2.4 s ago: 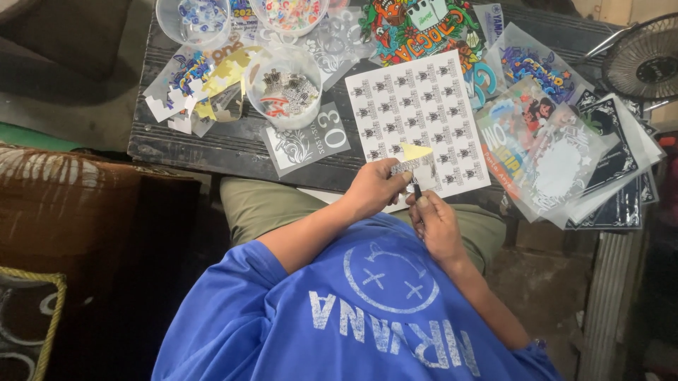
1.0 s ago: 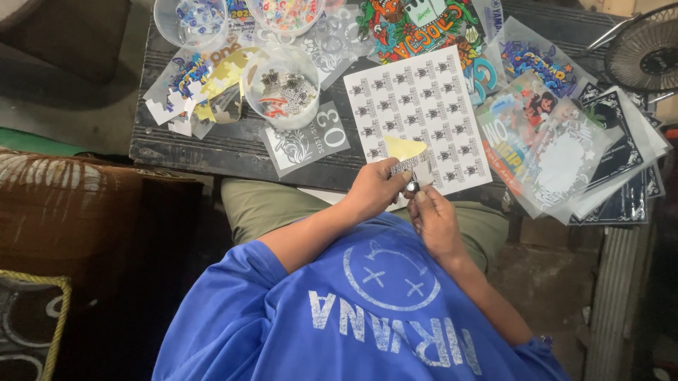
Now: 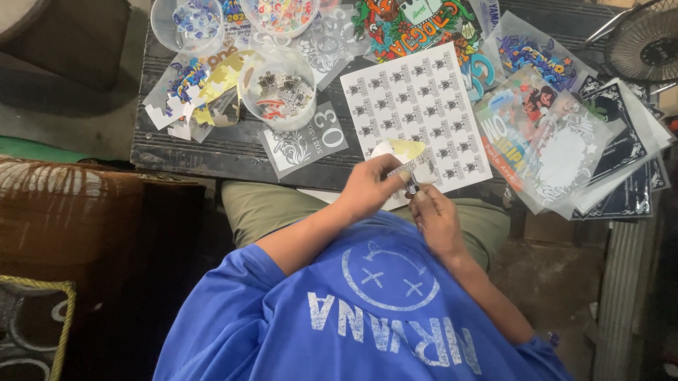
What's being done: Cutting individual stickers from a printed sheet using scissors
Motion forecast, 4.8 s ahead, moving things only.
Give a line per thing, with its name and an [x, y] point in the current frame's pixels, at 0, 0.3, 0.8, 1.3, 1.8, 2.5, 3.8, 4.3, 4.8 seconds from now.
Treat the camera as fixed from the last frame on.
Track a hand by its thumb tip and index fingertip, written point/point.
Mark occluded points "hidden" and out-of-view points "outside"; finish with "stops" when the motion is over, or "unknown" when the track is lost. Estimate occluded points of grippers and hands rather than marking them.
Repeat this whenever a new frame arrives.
small black-bladed thread snips: [415, 194] [415, 196] [415, 197] [414, 198] [417, 205] [423, 204] [420, 214] stops
yellow-backed sticker strip: [408, 160] [409, 157] [409, 159] [409, 159] [408, 159] [417, 167] [420, 166] [421, 163] [419, 160]

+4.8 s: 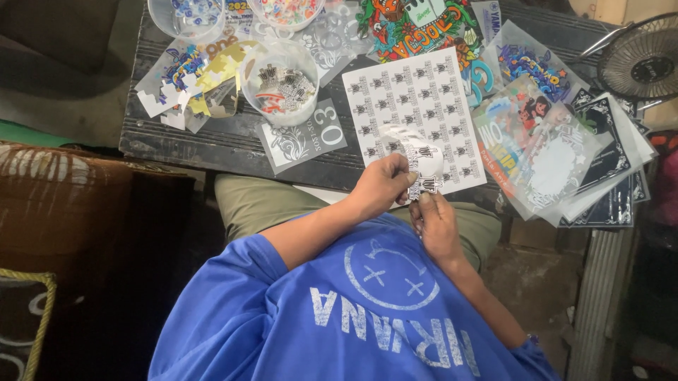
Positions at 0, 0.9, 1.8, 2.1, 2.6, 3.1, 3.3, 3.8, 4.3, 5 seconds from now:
yellow-backed sticker strip: [422, 162] [426, 170] [425, 164] [424, 162] [432, 164] [431, 164] [429, 164] [428, 166] [406, 164] [418, 171]

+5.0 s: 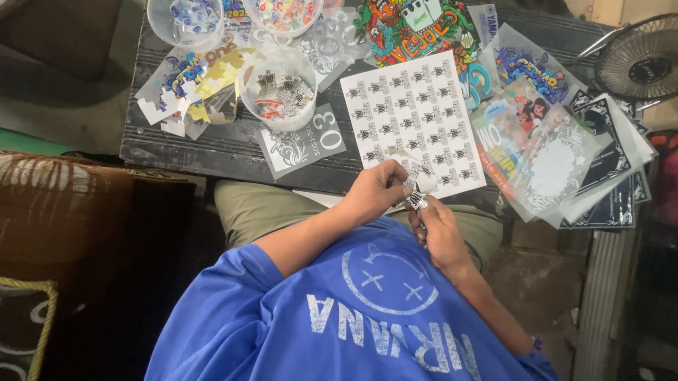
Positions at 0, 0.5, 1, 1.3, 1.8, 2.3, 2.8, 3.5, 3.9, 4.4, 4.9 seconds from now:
small black-bladed thread snips: [421, 220] [420, 216] [414, 214] [412, 211] [412, 209] [413, 204] [412, 199] stops
yellow-backed sticker strip: [416, 175] [411, 176] [390, 159] [390, 158] [389, 157] [401, 165] [408, 171] [413, 172] [418, 167] [406, 162] [415, 158]

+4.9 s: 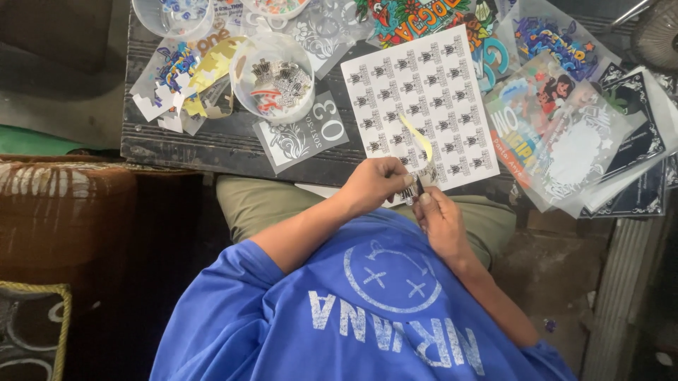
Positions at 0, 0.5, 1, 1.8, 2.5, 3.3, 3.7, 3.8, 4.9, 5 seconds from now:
small black-bladed thread snips: [421, 193] [419, 193] [421, 193] [419, 192] [420, 185] [410, 167] [423, 178] [423, 185] [420, 176] [419, 176]
yellow-backed sticker strip: [423, 148] [429, 150] [415, 148] [409, 149] [405, 143] [377, 152] stops
left hand: [408, 180]/[407, 181] [406, 179]/[406, 181] [408, 178]/[409, 180] [407, 181]/[409, 182] [413, 172]/[413, 177] [269, 85]/[251, 55] [263, 186]/[254, 191] [269, 177]/[263, 179] [257, 174]/[260, 181] [254, 174]/[259, 184]
right hand: [427, 193]/[412, 206] [424, 196]/[411, 203] [426, 194]/[412, 208] [425, 192]/[412, 208] [423, 181]/[410, 200] [414, 151]/[403, 154] [431, 157]/[425, 157] [431, 163]/[425, 162] [417, 174]/[413, 180] [416, 175]/[412, 180]

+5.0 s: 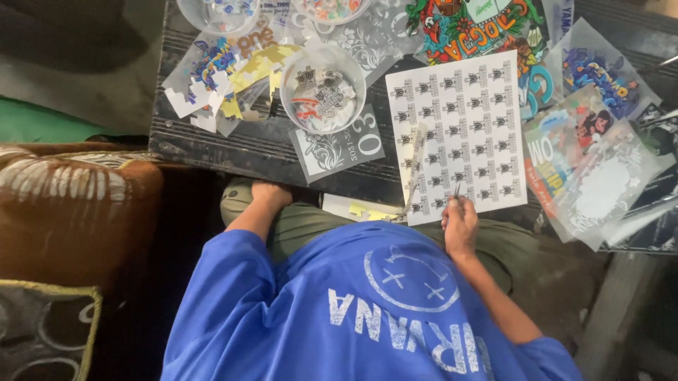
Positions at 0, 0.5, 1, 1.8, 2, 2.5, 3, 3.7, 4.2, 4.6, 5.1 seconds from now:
small black-bladed thread snips: [454, 201] [464, 206] [470, 222] [467, 211] [470, 208] [459, 205] [461, 212] [466, 211] [467, 213] [467, 214] [482, 214]
yellow-backed sticker strip: [412, 169] [412, 169] [418, 170] [402, 153] [420, 158] stops
left hand: [284, 180]/[288, 190] [372, 208]/[364, 204] [403, 203]/[401, 197] [406, 175]/[405, 161] [413, 190]/[415, 172] [427, 199]/[428, 183] [429, 186]/[424, 180] stops
right hand: [453, 201]/[447, 205] [464, 203]/[458, 205] [475, 210]/[469, 209] [455, 212]/[453, 209] [461, 210]/[453, 204] [452, 203]/[444, 198] [450, 207]/[445, 208] [459, 208]/[456, 206] [458, 210]/[456, 208] [458, 209]/[456, 207] [477, 209]/[473, 201]

